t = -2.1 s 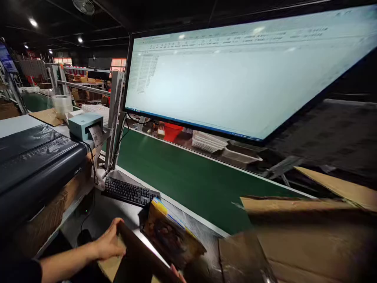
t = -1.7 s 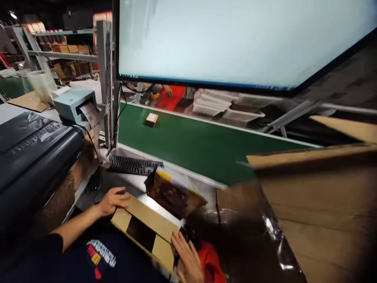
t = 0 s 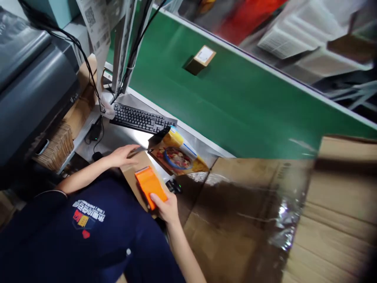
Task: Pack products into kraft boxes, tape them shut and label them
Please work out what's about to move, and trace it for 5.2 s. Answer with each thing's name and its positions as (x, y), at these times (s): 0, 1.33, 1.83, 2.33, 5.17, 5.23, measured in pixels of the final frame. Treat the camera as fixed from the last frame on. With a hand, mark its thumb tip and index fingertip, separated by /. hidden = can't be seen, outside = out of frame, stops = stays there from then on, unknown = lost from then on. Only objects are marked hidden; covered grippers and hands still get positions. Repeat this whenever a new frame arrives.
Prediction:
small kraft box: (138, 179) (145, 184) (146, 184) (145, 179) (137, 150) (138, 150)
orange tape dispenser: (151, 187) (146, 176) hidden hidden (186, 214) (186, 214)
left hand: (139, 162)/(141, 149) (130, 155)/(126, 159) (125, 156)/(133, 154) (130, 169)/(138, 152) (119, 166)/(123, 147) (119, 165)/(123, 143)
right hand: (148, 192)/(148, 196) (142, 174)/(146, 183) unknown

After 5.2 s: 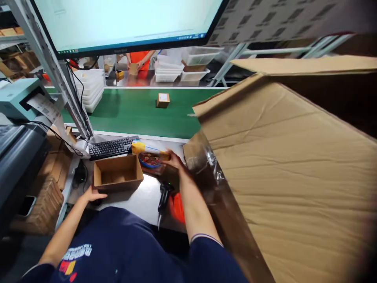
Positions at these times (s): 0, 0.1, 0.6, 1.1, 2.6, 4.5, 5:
small kraft box: (118, 173) (119, 172) (118, 168) hidden (133, 167) (136, 167) (136, 171)
Bran Flakes cereal box: (150, 157) (150, 158) (157, 146) (124, 173) (142, 194) (135, 175) (131, 175)
left hand: (108, 194)/(108, 177) (108, 193)/(105, 173) (104, 187)/(97, 156) unknown
right hand: (157, 158)/(162, 154) (157, 159)/(162, 156) (168, 157)/(173, 157) (145, 183)/(140, 178) (156, 207)/(152, 192) (140, 183)/(141, 173) (124, 173)/(122, 161)

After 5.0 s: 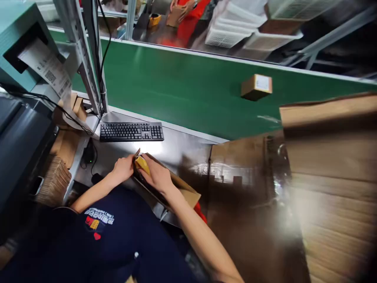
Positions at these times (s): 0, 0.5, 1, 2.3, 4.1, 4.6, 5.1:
small kraft box: (168, 189) (158, 185) (150, 190) stops
Bran Flakes cereal box: (147, 171) (146, 182) (151, 184) (162, 181) (245, 201) (247, 179) (210, 159)
left hand: (130, 164)/(134, 156) (121, 170)/(127, 161) (132, 174)/(132, 171) (138, 177)/(137, 173) (134, 152)/(140, 161) (151, 157)/(150, 151) (152, 159)/(155, 165)
right hand: (140, 169)/(140, 154) (135, 182)/(138, 167) (171, 194)/(173, 191) unknown

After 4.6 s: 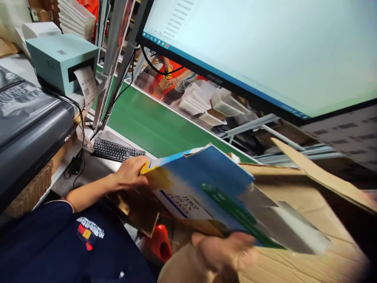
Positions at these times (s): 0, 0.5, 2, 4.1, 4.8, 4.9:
Bran Flakes cereal box: (215, 200) (189, 186) (141, 205) (163, 206) (136, 203) (136, 204)
left hand: (155, 175)/(148, 171) (151, 177)/(147, 184) (105, 202)/(127, 186) (144, 171)/(145, 182) (118, 208)/(122, 188) (120, 213)/(126, 192)

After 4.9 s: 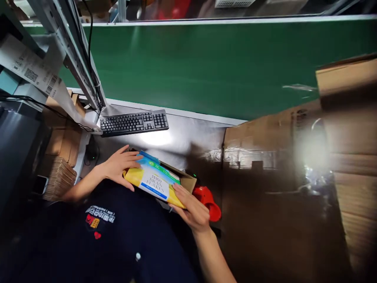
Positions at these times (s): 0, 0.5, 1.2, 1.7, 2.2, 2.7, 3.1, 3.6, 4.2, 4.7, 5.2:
small kraft box: (167, 178) (167, 178) (166, 188) (164, 189) (164, 189) (164, 189) (164, 189) (164, 189) (164, 189) (167, 189) (163, 187)
Bran Flakes cereal box: (154, 179) (155, 192) (151, 186) (150, 190) (152, 198) (150, 202) (149, 196) (150, 193) (149, 199) (150, 194) (146, 195)
left hand: (136, 192)/(141, 169) (154, 208)/(145, 179) (142, 151)/(141, 151) (140, 150)/(149, 148) (144, 203)/(155, 179) (149, 202)/(156, 183) (153, 190)/(150, 175) (154, 175)/(143, 167) (159, 183)/(146, 182) (134, 176)/(131, 156) (138, 179)/(133, 179)
right hand: (169, 200)/(175, 190) (164, 215)/(166, 205) (161, 214)/(171, 208) (164, 219)/(168, 213) (168, 228)/(165, 216) (170, 226)/(163, 220) (160, 215)/(169, 211) (163, 211)/(174, 208) (168, 210)/(160, 197) (162, 213)/(155, 202) (161, 214)/(154, 204)

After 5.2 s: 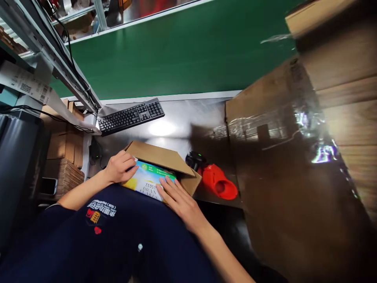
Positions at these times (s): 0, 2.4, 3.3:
small kraft box: (162, 168) (154, 158) (152, 156)
Bran Flakes cereal box: (148, 180) (154, 157) (146, 155)
left hand: (137, 166)/(134, 167) (134, 141)/(136, 133) (124, 169)/(127, 135)
right hand: (167, 198)/(157, 187) (175, 153)/(175, 145) (151, 161)/(148, 150)

